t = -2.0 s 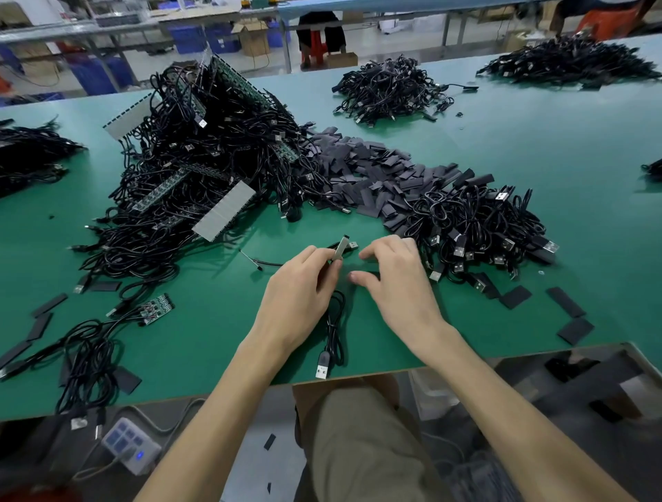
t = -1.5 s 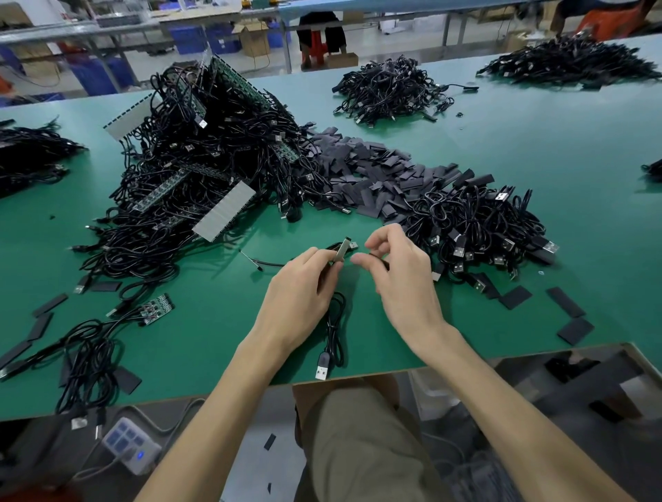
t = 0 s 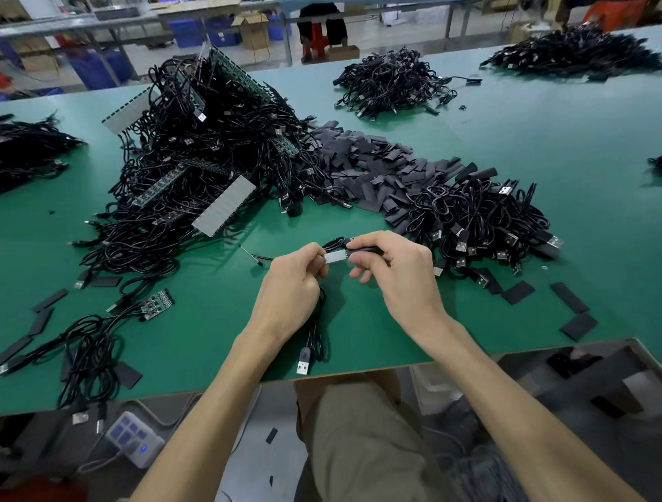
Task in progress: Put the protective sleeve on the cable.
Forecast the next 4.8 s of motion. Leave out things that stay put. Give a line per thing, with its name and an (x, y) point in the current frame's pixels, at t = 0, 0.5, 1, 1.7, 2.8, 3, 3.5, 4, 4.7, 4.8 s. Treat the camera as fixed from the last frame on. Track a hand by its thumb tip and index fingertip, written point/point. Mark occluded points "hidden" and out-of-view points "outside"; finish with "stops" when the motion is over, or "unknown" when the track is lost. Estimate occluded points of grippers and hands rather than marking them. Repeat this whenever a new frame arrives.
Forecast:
flat black protective sleeve: (364, 250) (356, 259) (354, 263) (360, 246) (357, 252) (356, 254) (354, 255) (355, 257) (354, 251) (355, 250)
left hand: (308, 265)/(318, 275) (306, 264)/(313, 278) (320, 267)/(325, 282) (338, 262)/(341, 265) (335, 261)/(338, 265) (328, 262)/(339, 266) (327, 266)/(339, 270) (333, 272)/(339, 276) (340, 267)/(343, 278) (340, 267)/(344, 278)
right hand: (359, 255)/(350, 250) (349, 264)/(340, 255) (345, 271)/(338, 259) (356, 246)/(354, 246) (352, 258)/(348, 254) (352, 259)/(348, 254) (347, 262)/(345, 256) (348, 262)/(345, 260) (350, 255)/(346, 258) (350, 252)/(346, 258)

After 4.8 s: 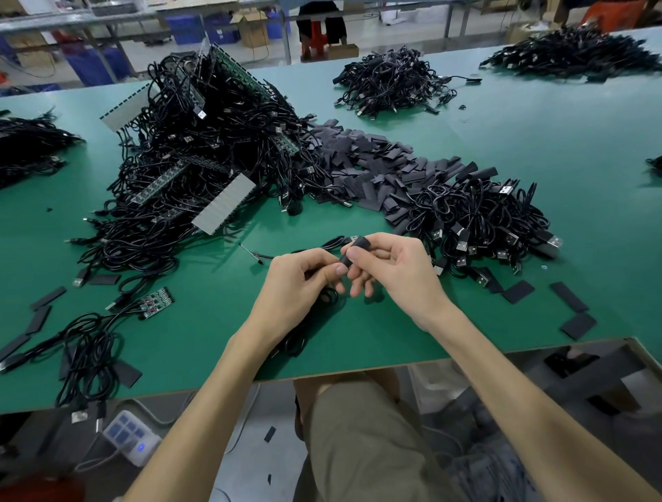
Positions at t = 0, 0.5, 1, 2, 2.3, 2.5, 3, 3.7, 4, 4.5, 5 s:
black USB cable with small circuit board: (313, 312) (336, 287) (432, 185) hidden hidden hidden hidden hidden hidden hidden hidden
flat black protective sleeve: (356, 249) (389, 220) (455, 137) hidden hidden hidden hidden hidden hidden hidden hidden
black USB cable with small circuit board: (312, 248) (312, 248) (312, 248) (325, 257) (331, 264) (336, 262) (323, 259) (322, 263) (298, 253) (291, 248) (290, 243)
flat black protective sleeve: hidden (402, 287) (402, 287) (402, 287) (402, 287) (402, 287) (402, 287) (381, 261) (372, 249) (373, 238) (365, 241)
left hand: (341, 266)/(345, 277) (353, 272)/(348, 277) (444, 148)/(433, 172) (322, 255)/(310, 253) (323, 315)/(327, 267) (330, 322)/(365, 281) (379, 276)/(377, 272) (399, 273)/(390, 273) (358, 249)/(356, 256) (347, 231)/(351, 256) (339, 229)/(346, 251)
right hand: (351, 251)/(347, 257) (390, 220)/(379, 229) (368, 250)/(361, 253) (367, 250)/(360, 246) (368, 247)/(361, 243) (383, 236)/(376, 230) (427, 209)/(404, 216) (421, 210)/(397, 222) (377, 227)/(369, 227) (373, 237)/(364, 238) (360, 241)/(364, 237)

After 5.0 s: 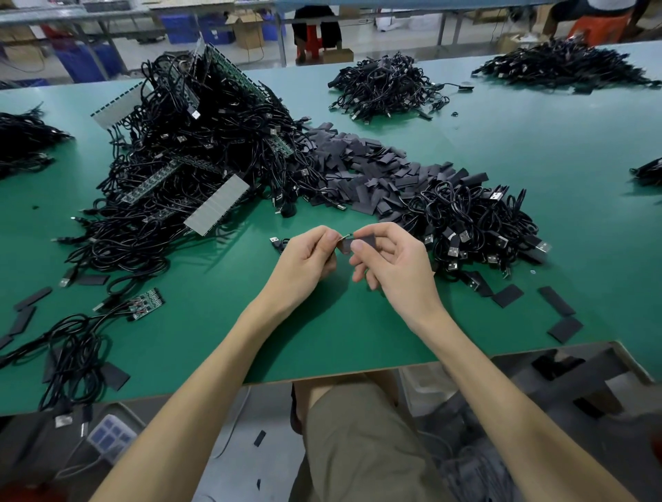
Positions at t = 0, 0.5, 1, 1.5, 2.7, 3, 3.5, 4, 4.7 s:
black USB cable with small circuit board: (284, 245) (285, 245) (280, 248) (274, 249) (271, 248) (270, 249) (278, 251) (308, 250) (313, 254)
flat black protective sleeve: (359, 244) (368, 241) (373, 242) (368, 244) (360, 252) (360, 252) (366, 249) (363, 255) (368, 252)
left hand: (333, 231)/(339, 254) (340, 235)/(344, 252) (335, 232)/(339, 253) (331, 230)/(333, 249) (323, 241)/(334, 251) (320, 245)/(333, 250) (340, 247)/(341, 241) (327, 250)/(338, 243) (330, 258)/(346, 253)
right hand: (354, 244)/(357, 240) (356, 247)/(360, 238) (361, 245)/(362, 238) (359, 248)/(360, 240) (351, 255)/(351, 247) (350, 256)/(351, 247) (356, 252)/(357, 243) (350, 259)/(352, 254) (353, 254)/(353, 253)

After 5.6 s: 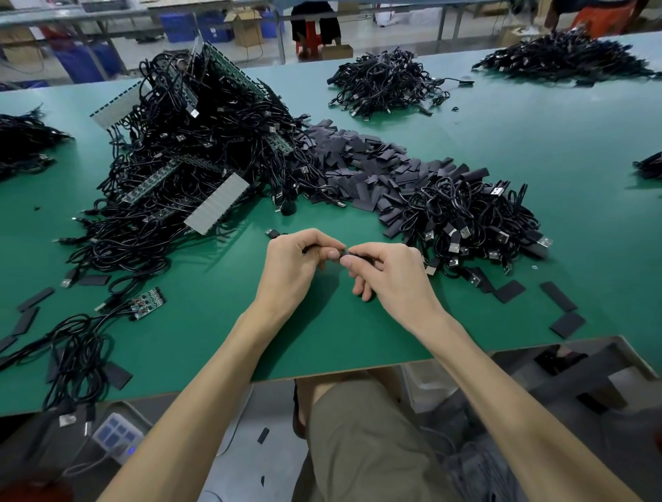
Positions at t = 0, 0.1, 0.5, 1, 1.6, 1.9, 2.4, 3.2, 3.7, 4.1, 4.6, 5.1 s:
black USB cable with small circuit board: (310, 249) (311, 249) (308, 250) (312, 250) (310, 252) (309, 251) (313, 254) (272, 247) (272, 249) (316, 248) (321, 251) (309, 252)
flat black protective sleeve: (360, 256) (360, 255) (359, 256) (364, 253) (364, 237) (362, 239) (366, 239) (356, 256) (353, 254) (356, 248) (366, 243) (362, 241)
left hand: (326, 253)/(341, 250) (330, 254)/(343, 250) (323, 254)/(339, 251) (324, 253)/(342, 250) (341, 247)/(344, 247) (337, 250)/(342, 256) (343, 248)/(348, 252) (333, 251)/(339, 251) (333, 251)/(340, 254) (336, 243)/(337, 242) (351, 252)/(346, 244) (337, 249)/(337, 242)
right hand: (345, 258)/(343, 264) (348, 255)/(345, 262) (346, 257)/(343, 264) (349, 253)/(346, 260) (358, 241)/(358, 235) (355, 244)/(356, 240) (359, 239)/(360, 240) (348, 257)/(351, 249) (351, 257)/(354, 255) (347, 252)/(352, 247) (367, 240)/(365, 235) (356, 247)/(360, 236)

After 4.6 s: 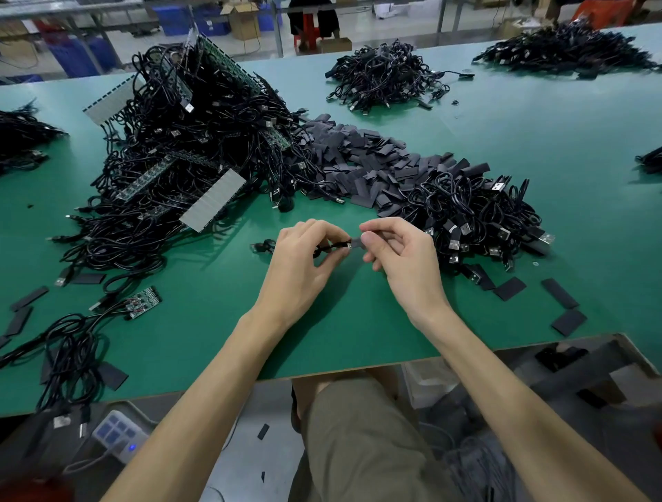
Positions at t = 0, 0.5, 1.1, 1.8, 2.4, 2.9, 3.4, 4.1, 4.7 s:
black USB cable with small circuit board: (319, 249) (306, 250) (258, 261) (256, 250) (254, 254) (304, 253) (306, 254) (307, 252) (316, 254)
flat black protective sleeve: (364, 241) (360, 239) (360, 245) (356, 252) (358, 251) (358, 250) (356, 254) (355, 253) (360, 242)
left hand: (349, 251)/(344, 242) (335, 247)/(334, 240) (327, 245)/(330, 245) (320, 244)/(324, 247) (321, 242)/(325, 245) (332, 246)/(336, 241) (328, 250)/(339, 245) (321, 252)/(337, 245) (345, 249)/(343, 242)
right hand: (365, 238)/(363, 233) (354, 245)/(358, 234) (349, 251)/(351, 239) (343, 258)/(341, 253) (344, 252)/(342, 251) (345, 252)/(345, 247) (344, 260)/(344, 251) (345, 258)/(347, 250) (367, 236)/(356, 238)

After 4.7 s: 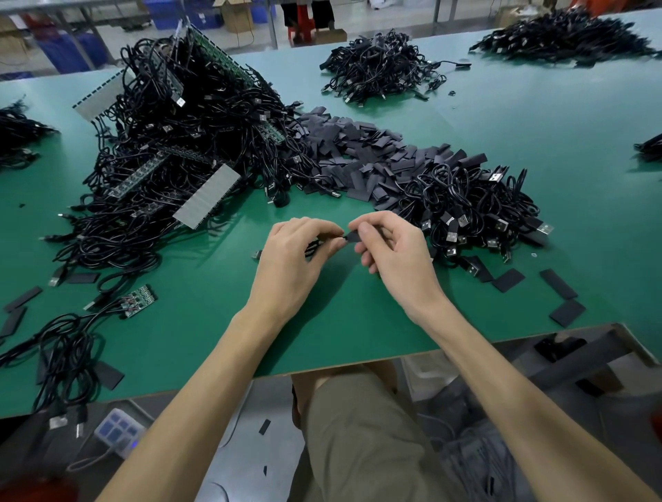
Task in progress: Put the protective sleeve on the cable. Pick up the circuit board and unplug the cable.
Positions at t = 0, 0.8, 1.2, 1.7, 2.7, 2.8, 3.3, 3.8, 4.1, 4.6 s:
black USB cable with small circuit board: (312, 247) (369, 192) hidden hidden hidden hidden hidden hidden hidden hidden
flat black protective sleeve: (357, 235) (407, 126) hidden hidden hidden hidden hidden hidden hidden hidden
silver-backed circuit board panel with cables: (207, 196) hidden hidden (212, 200) (370, 229) (374, 234) (357, 243) (362, 255) stops
left hand: (342, 242)/(340, 235) (385, 166)/(386, 194) (352, 171)/(349, 149) (208, 222)/(206, 200) (376, 245)/(372, 214) (391, 269)/(383, 218) (326, 200)/(320, 180) (348, 210)/(347, 214) (351, 210)/(350, 214) (356, 216)/(357, 222)
right hand: (364, 229)/(353, 231) (355, 232)/(354, 229) (383, 216)/(387, 208) (388, 206)/(372, 225) (371, 206)/(373, 247) (371, 216)/(374, 244) (358, 225)/(357, 243) (351, 231)/(376, 252) stops

